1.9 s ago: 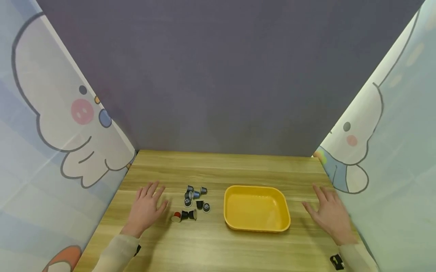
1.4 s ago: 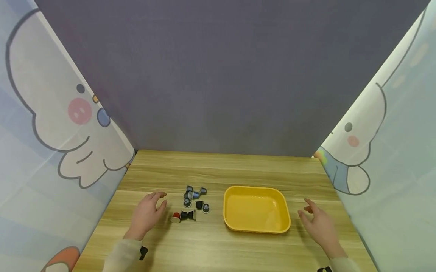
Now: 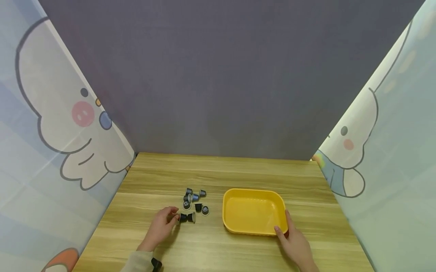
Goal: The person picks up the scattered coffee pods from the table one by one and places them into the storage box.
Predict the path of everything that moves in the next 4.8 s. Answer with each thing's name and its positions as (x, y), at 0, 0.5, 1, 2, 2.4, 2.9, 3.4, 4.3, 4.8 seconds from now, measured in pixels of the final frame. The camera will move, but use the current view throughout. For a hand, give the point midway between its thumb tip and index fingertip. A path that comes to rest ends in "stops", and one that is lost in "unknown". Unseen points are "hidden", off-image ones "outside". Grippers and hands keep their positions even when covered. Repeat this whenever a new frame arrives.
red coffee pod: (176, 218) (175, 218) (174, 218) (174, 219) (173, 219) (172, 218) (172, 218) (173, 211) (177, 205)

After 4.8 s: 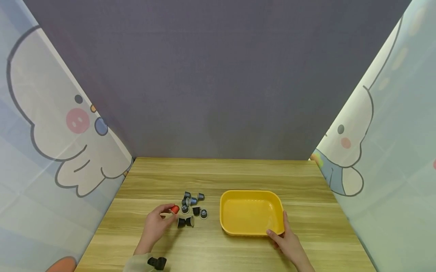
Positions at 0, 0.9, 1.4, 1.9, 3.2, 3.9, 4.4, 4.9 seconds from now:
red coffee pod: (174, 209) (186, 204) (198, 201) (212, 198) (242, 194) (254, 196) (262, 200) (264, 202)
left hand: (173, 214) (186, 208) (200, 206) (214, 203) (245, 199) (258, 202) (266, 206) (268, 210)

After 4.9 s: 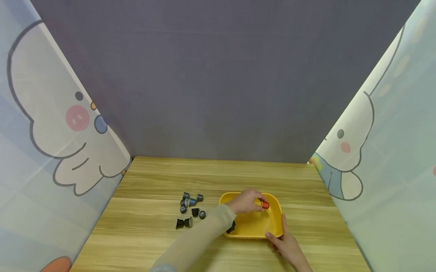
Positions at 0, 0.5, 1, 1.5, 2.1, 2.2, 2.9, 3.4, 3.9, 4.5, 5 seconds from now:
red coffee pod: (265, 205) (264, 210) (263, 210) (263, 210) (273, 228) stops
left hand: (267, 212) (267, 217) (266, 216) (266, 216) (269, 213) (269, 213) (270, 208) (264, 206) (248, 207) (224, 210) (203, 213)

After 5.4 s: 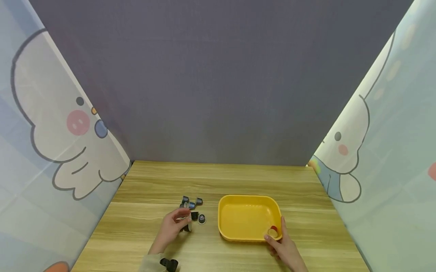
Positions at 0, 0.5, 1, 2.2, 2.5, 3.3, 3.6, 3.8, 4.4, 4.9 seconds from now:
left hand: (187, 219) (170, 220) (168, 222) (176, 219) (176, 221) (174, 223) (174, 224) (174, 225) (179, 228) (179, 227)

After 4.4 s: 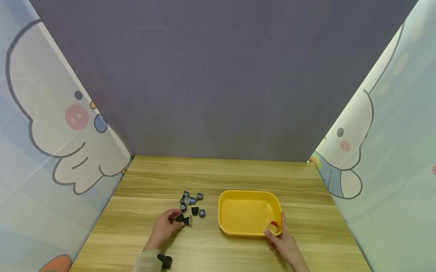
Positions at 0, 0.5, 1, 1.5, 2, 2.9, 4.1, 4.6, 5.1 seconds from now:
black coffee pod: (180, 218) (180, 217) (178, 215) (180, 214) (182, 215) (184, 214) (195, 213) (199, 212) (206, 208)
left hand: (180, 223) (179, 222) (178, 220) (180, 220) (181, 221) (184, 219) (195, 218) (198, 217) (207, 212)

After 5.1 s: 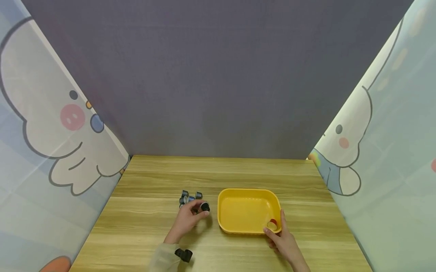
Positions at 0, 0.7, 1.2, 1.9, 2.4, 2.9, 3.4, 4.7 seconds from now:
black coffee pod: (205, 207) (215, 202) (225, 199) (239, 196) (244, 199) stops
left hand: (206, 212) (217, 207) (228, 204) (242, 202) (248, 205) (248, 208) stops

